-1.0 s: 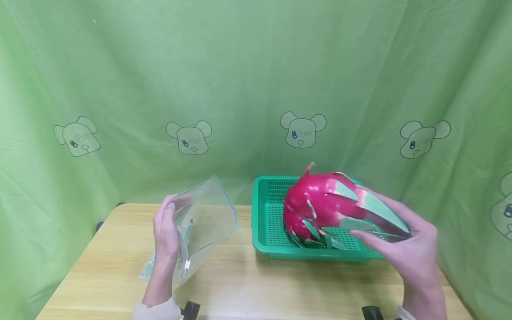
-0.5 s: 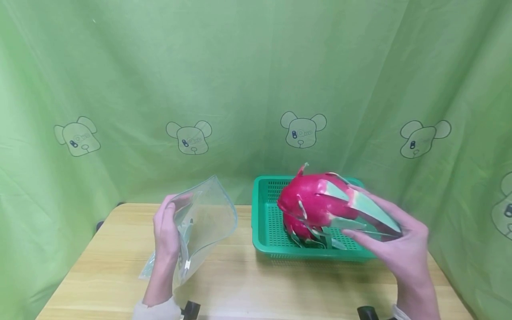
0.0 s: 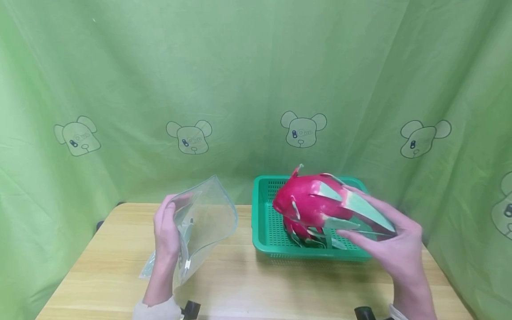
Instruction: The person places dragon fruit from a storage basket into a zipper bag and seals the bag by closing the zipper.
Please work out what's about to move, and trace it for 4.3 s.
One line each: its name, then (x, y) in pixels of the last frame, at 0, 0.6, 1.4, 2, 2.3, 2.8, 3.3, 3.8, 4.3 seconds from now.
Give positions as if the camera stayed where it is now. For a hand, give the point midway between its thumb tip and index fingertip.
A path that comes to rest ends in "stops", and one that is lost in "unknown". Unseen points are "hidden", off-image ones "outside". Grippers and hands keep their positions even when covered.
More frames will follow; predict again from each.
red dragon fruit: (329, 205) (316, 210) (310, 211) (304, 212) (299, 212) (293, 211) (286, 213) (282, 214) (279, 215)
left hand: (194, 198) (195, 197) (199, 198) (200, 199) stops
right hand: (362, 215) (348, 217) (343, 217) (335, 217) (329, 215) (322, 213) (314, 216) (310, 216) (308, 218)

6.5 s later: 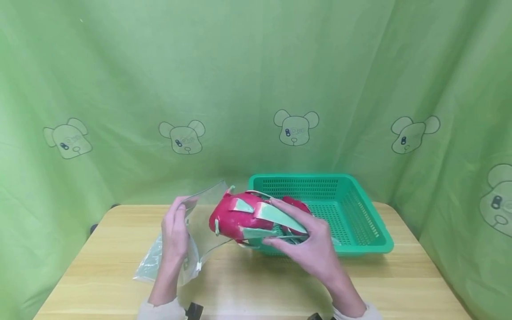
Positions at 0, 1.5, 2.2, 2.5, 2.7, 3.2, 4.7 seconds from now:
clear zipper bag: (195, 234) (189, 241) (190, 242) (189, 244) (189, 244) (189, 246) (191, 251)
red dragon fruit: (254, 219) (233, 218) (231, 217) (227, 218) (226, 219) (221, 222) (216, 231)
right hand: (280, 220) (256, 216) (255, 213) (251, 213) (250, 213) (243, 218) (233, 229)

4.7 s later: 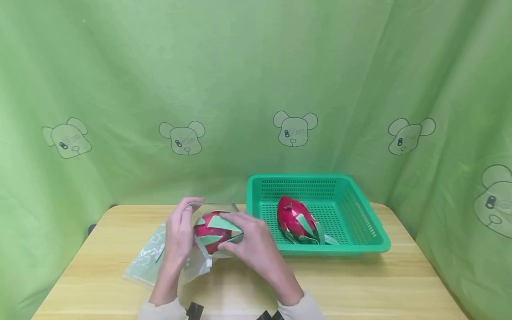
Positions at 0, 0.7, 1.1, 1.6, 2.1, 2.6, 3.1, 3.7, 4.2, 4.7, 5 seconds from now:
red dragon fruit: (216, 231) (216, 233) (215, 236) (211, 235) (209, 238) (209, 239) (210, 241) (211, 242) (209, 243) stops
right hand: (232, 228) (230, 232) (228, 233) (226, 230) (223, 235) (224, 234) (225, 235) (232, 238) (249, 224) (251, 232) (251, 236)

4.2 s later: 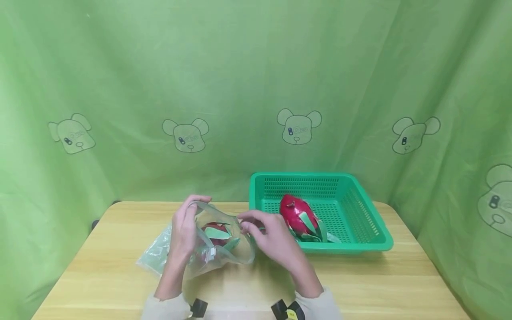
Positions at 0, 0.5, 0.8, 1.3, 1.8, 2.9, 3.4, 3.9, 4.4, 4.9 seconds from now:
clear zipper bag: (198, 244) (198, 243) (199, 241) (198, 239) (201, 239) (206, 240) (205, 237) (207, 236) (204, 228) (202, 222)
red dragon fruit: (214, 240) (214, 240) (210, 240) (205, 240) (203, 238) (208, 246) (214, 251) (218, 252) (217, 248) (215, 246)
left hand: (215, 199) (214, 199) (213, 199) (206, 197) (203, 198) (196, 194) (193, 188) (189, 181) (187, 171) (184, 161)
right hand: (252, 222) (254, 230) (254, 233) (254, 222) (256, 217) (254, 211) (250, 201) (252, 192) (252, 180) (250, 174)

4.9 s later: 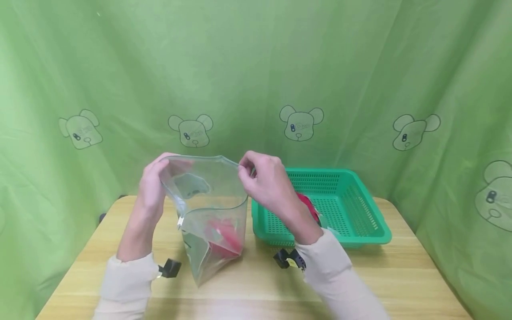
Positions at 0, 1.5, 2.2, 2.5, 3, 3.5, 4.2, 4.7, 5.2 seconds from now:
right hand: (254, 170) (235, 181) (218, 217) (221, 214) (238, 203) (269, 183) (292, 179) (298, 177) (299, 177)

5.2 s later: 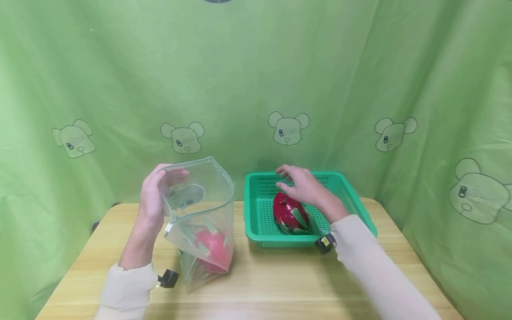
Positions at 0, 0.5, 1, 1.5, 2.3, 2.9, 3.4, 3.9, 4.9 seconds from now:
red dragon fruit: (291, 213) (291, 213) (291, 213) (293, 213) (292, 214) (291, 215) (291, 214) (292, 213) (294, 200)
right hand: (288, 179) (289, 184) (288, 189) (292, 200) (295, 210) (296, 212) (299, 210) (299, 208) (305, 190)

